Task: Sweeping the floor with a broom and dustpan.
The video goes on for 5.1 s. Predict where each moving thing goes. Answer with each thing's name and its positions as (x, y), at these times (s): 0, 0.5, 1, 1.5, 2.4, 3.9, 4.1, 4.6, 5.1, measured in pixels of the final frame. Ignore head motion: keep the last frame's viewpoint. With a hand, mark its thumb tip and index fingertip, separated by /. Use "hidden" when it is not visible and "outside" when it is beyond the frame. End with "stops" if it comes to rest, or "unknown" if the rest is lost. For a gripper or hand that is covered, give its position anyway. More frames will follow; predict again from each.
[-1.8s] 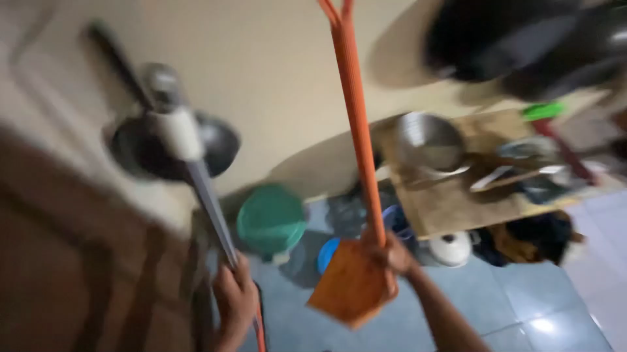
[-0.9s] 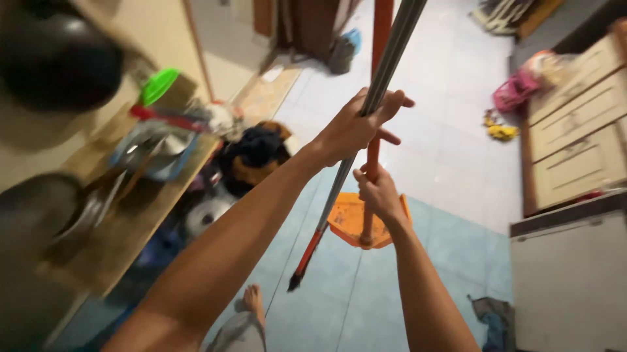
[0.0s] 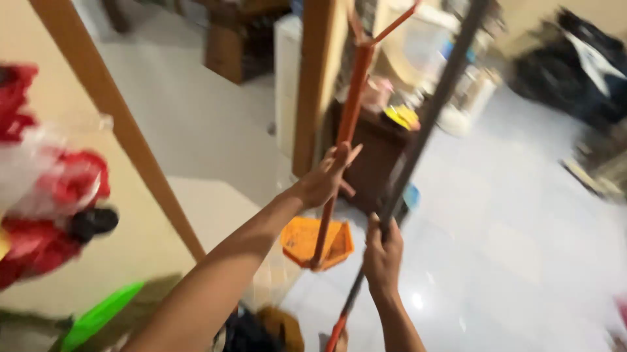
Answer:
broom with metal handle and orange-black head: (394, 203) (321, 68) outside outside outside outside outside outside outside
orange long-handled dustpan: (326, 215) (226, 75) outside outside outside outside outside outside outside
left hand: (352, 147)/(360, 144) (202, 44)/(214, 34) outside outside outside outside outside outside outside
right hand: (374, 217)/(368, 227) (302, 87)/(309, 94) (215, 4)/(215, 8) outside outside outside outside outside outside

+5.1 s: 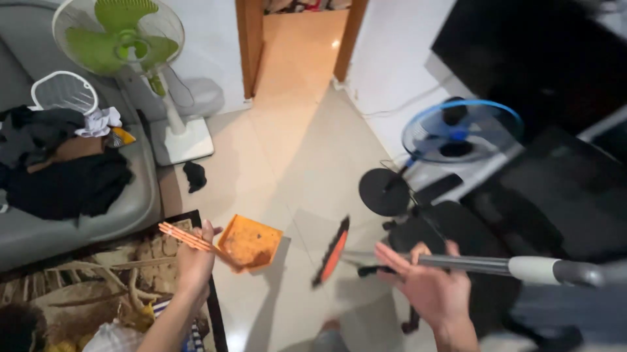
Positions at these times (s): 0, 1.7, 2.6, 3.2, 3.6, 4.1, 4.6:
broom with metal handle and orange-black head: (411, 259) (324, 116) (344, 88) (292, 126) (330, 165) (367, 125) (350, 163)
orange long-handled dustpan: (233, 256) (266, 146) (263, 127) (261, 140) (252, 150) (257, 146) (270, 176)
left hand: (209, 221)/(216, 240) (240, 150)/(236, 149) (231, 123)/(230, 134) (215, 133)/(208, 139) (225, 144)/(220, 147) (261, 150)/(240, 147) (237, 181)/(227, 174)
right hand: (453, 244)/(417, 259) (327, 136)/(331, 128) (344, 101)/(346, 106) (318, 142)/(313, 138) (360, 172)/(354, 171) (384, 141)/(386, 142) (368, 176)/(369, 178)

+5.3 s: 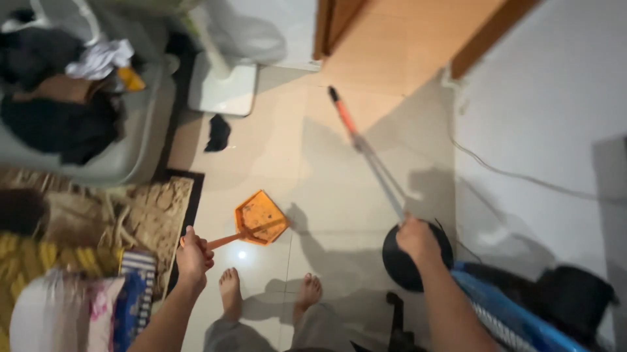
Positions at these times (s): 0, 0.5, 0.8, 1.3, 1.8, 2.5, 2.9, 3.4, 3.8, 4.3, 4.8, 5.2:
broom with metal handle and orange-black head: (382, 179) (310, 181) (285, 223) (298, 154) (279, 223) (236, 269) (227, 325) (331, 224) (322, 223) outside (302, 281) (412, 190)
orange long-handled dustpan: (249, 229) (230, 248) (218, 257) (205, 264) (208, 303) outside outside outside outside (88, 347) (139, 288) (169, 211)
left hand: (191, 226)/(200, 241) (171, 235)/(189, 244) (157, 234)/(179, 240) (142, 270)/(166, 272) (144, 314)/(171, 311) outside outside outside outside outside outside/(49, 318) (40, 198)/(79, 222)
right hand: (404, 224)/(403, 217) (343, 194)/(343, 193) (314, 220)/(315, 221) (331, 159)/(331, 158) (302, 211)/(303, 210) (271, 254)/(271, 247) (252, 303)/(264, 301) (357, 216)/(349, 209) (345, 217)/(348, 208) outside (340, 269)/(327, 268) (447, 194)/(437, 191)

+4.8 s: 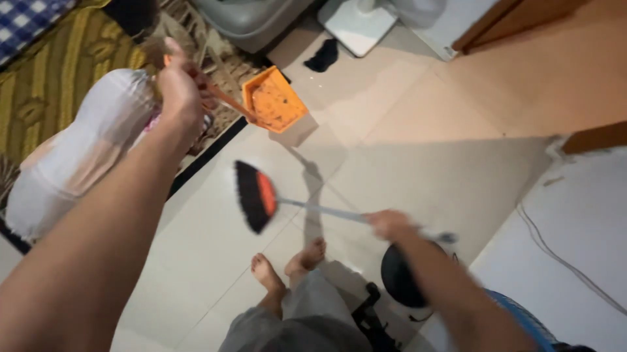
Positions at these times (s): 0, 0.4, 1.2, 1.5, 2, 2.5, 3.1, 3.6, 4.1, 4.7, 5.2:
broom with metal handle and orange-black head: (338, 213) (489, 204) (398, 152) (379, 155) (515, 215) (570, 238) (474, 175) (545, 163) (562, 153) (481, 129) (514, 105)
orange long-handled dustpan: (257, 110) (317, 67) outside (432, 12) (479, 22) (485, 52) (488, 67) (481, 82) (468, 92) (432, 83) (409, 67)
left hand: (169, 38)/(192, 80) outside/(258, 21) outside outside outside (515, 15)/(493, 30) (526, 34)/(506, 53) (513, 46)/(491, 64) (496, 41)/(476, 60) (456, 29)/(446, 51) (412, 9)/(407, 31)
right hand: (377, 225)/(364, 217) (523, 225)/(511, 219) (428, 178)/(424, 175) (396, 188)/(394, 190) (524, 242)/(517, 243) (580, 267)/(572, 280) (472, 196)/(463, 202) (543, 181)/(538, 187) (579, 175)/(569, 181) (495, 151)/(488, 155) (520, 130)/(515, 138)

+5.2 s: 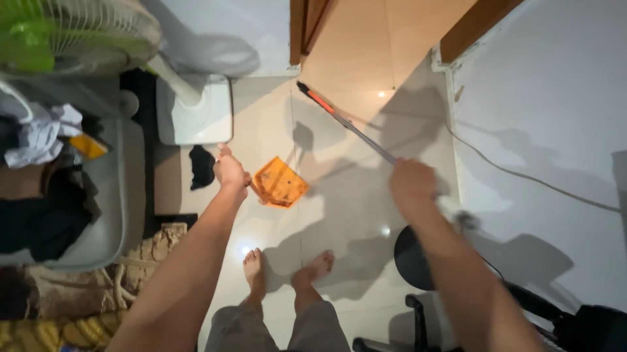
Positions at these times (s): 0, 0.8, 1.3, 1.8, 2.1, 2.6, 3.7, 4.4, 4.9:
broom with metal handle and orange-black head: (377, 149) (362, 134) (326, 217) (302, 200) (276, 269) (350, 266) (397, 276) (337, 298) (259, 288)
orange long-handled dustpan: (266, 184) (254, 215) (251, 257) (216, 304) (205, 317) (195, 347) (235, 318) (257, 336) outside
left hand: (220, 142)/(235, 158) (192, 198)/(209, 211) (179, 237)/(205, 239) (140, 309)/(169, 307) (138, 313)/(169, 304) (159, 309)/(177, 307) (178, 291)/(198, 298) outside/(188, 346) outside
right hand: (400, 171)/(402, 176) (393, 147)/(394, 149) (353, 210)/(353, 208) (335, 207)/(339, 203) (302, 268)/(309, 264) (377, 285)/(386, 275) (429, 295)/(431, 290) (368, 293)/(368, 286) (285, 293)/(287, 288)

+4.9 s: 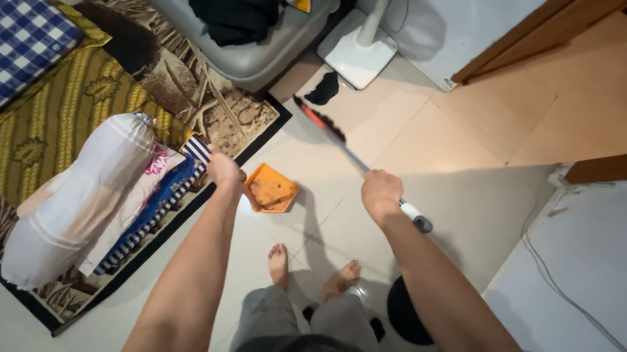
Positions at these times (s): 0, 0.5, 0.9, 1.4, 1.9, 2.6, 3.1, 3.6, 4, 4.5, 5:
broom with metal handle and orange-black head: (359, 164) (376, 185) (545, 214) outside outside outside outside outside outside outside outside
orange long-handled dustpan: (260, 193) (264, 172) (395, 123) (611, 65) outside outside outside outside outside outside outside
left hand: (208, 143)/(228, 157) (231, 112)/(247, 132) (383, 76)/(379, 97) (605, 37)/(600, 40) outside outside outside outside outside outside outside
right hand: (374, 182)/(374, 183) (415, 197)/(411, 195) (580, 241)/(571, 240) outside outside outside outside outside outside outside outside

